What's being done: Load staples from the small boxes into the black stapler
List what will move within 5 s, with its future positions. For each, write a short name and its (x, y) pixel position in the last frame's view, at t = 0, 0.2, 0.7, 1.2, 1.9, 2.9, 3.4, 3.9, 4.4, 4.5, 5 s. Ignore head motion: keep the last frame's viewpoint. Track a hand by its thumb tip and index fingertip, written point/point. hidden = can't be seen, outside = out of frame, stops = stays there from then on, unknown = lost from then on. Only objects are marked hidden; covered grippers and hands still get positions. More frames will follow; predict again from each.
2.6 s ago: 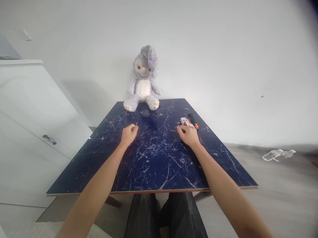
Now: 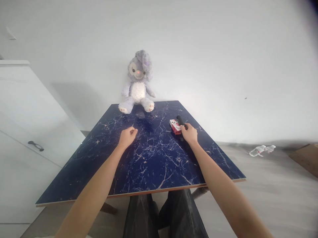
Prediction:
black stapler with orange tip: (182, 122) (173, 123) (143, 124) (129, 123) (126, 126) (125, 126) (126, 127) (126, 127) stops
small red and white staple box: (176, 128) (168, 129) (138, 130) (123, 128) (120, 129) (120, 130) (119, 130) (119, 130) (120, 130) (120, 131) (114, 130)
small staple box with black logo: (173, 123) (165, 124) (136, 125) (124, 123) stops
left hand: (136, 130)/(135, 135) (138, 130)/(136, 135) (137, 130)/(135, 128) (124, 128)/(123, 127) (120, 128)/(120, 128) (118, 130)/(118, 128) (119, 131)/(119, 129) (118, 131)/(119, 130) (119, 131)/(120, 130) (119, 131)/(120, 129) (113, 130)/(111, 129)
right hand: (181, 126)/(183, 124) (174, 128)/(175, 126) (143, 129)/(145, 127) (130, 130)/(131, 129) (128, 136)/(127, 132) (129, 137)/(128, 134) (129, 140)/(127, 135) (129, 139)/(128, 135) (129, 140)/(128, 133) (129, 140)/(128, 132) (133, 136)/(133, 137)

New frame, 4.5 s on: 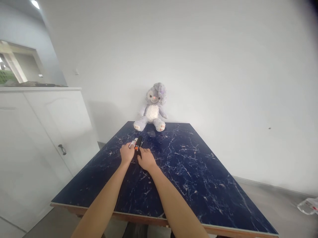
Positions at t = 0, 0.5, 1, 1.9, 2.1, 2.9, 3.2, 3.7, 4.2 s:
left hand: (132, 145)/(133, 143) (126, 144)/(125, 143) (134, 141)/(133, 140) (131, 141)/(127, 137) (132, 145)/(128, 144) (136, 146)/(133, 142) (136, 146)/(133, 142) (130, 143)/(130, 140) (130, 140)/(130, 138)
right hand: (139, 155)/(139, 148) (143, 152)/(143, 153) (143, 142)/(143, 138) (146, 142)/(146, 136) (143, 147)/(142, 135) (150, 150)/(149, 147) (156, 149)/(153, 142) (158, 150)/(154, 149) (159, 144)/(157, 144)

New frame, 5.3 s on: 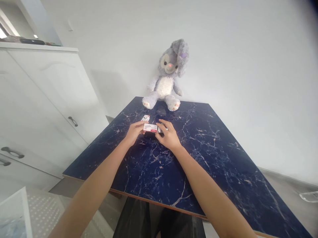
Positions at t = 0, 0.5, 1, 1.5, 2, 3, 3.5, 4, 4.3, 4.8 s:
small red and white staple box: (151, 128) (149, 127) (144, 124) (145, 123) (147, 127) (147, 124) (151, 124) (151, 124) (149, 123) (139, 124)
left hand: (147, 126)/(148, 123) (145, 124)/(147, 121) (141, 122)/(142, 118) (142, 122)/(142, 120) (144, 124)/(146, 122) (142, 122)/(144, 120) (146, 125)/(147, 119) (147, 125)/(147, 120) (146, 125)/(146, 120) (138, 125)/(135, 126)
right hand: (158, 132)/(155, 124) (156, 132)/(156, 125) (159, 130)/(158, 123) (166, 125)/(162, 122) (160, 128)/(157, 125) (163, 127)/(163, 122) (160, 129)/(159, 123) (160, 130)/(157, 124) (157, 134)/(158, 120) (160, 131)/(169, 121)

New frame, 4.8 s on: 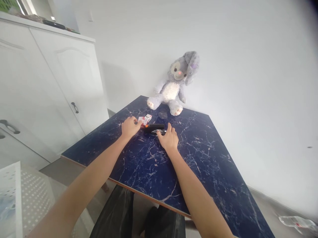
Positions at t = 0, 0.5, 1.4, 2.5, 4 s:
black stapler with orange tip: (154, 128) (154, 128) (153, 127) (155, 128) (151, 119)
small red and white staple box: (141, 120) (138, 122) (133, 125) stops
small red and white staple box: hidden hidden (143, 121) (141, 118) (153, 128)
left hand: (140, 121)/(137, 122) (146, 131)/(150, 123) (154, 134)/(154, 127) (144, 120)/(141, 116) (145, 127)/(141, 121)
right hand: (160, 130)/(170, 123) (160, 132)/(168, 121) (151, 136)/(162, 119) (151, 136)/(161, 120) (155, 134)/(154, 131)

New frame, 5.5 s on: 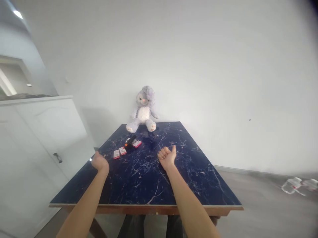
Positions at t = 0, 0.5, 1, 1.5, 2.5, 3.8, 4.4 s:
black stapler with orange tip: (131, 143) (131, 143) (131, 143) (131, 143) (133, 140) (146, 150) (146, 150)
right hand: (176, 145)/(170, 152) (145, 153)/(153, 160) (155, 141)/(154, 139) (165, 139)/(156, 149) (173, 137)/(165, 139) (166, 140)/(162, 145) (163, 140)/(167, 135)

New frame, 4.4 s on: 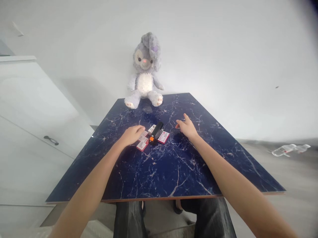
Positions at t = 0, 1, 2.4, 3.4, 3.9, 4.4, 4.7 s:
black stapler with orange tip: (157, 132) (162, 135) (164, 135) (167, 133) stops
small red and white staple box: (144, 136) (146, 136) (151, 139) (151, 136) stops
small red and white staple box: (163, 137) (163, 137) (163, 137) (167, 145) (158, 137) (160, 137) (161, 142)
left hand: (144, 128)/(145, 129) (150, 142)/(152, 131) (158, 145)/(159, 134) (156, 135)/(153, 138) (152, 133)/(155, 126) (154, 135)/(158, 130) (148, 128)/(149, 127)
right hand: (178, 118)/(181, 111) (169, 136)/(164, 128) (171, 127)/(164, 123) (173, 148)/(167, 142) (159, 143)/(157, 136) (158, 142)/(157, 135) (160, 147)/(162, 141)

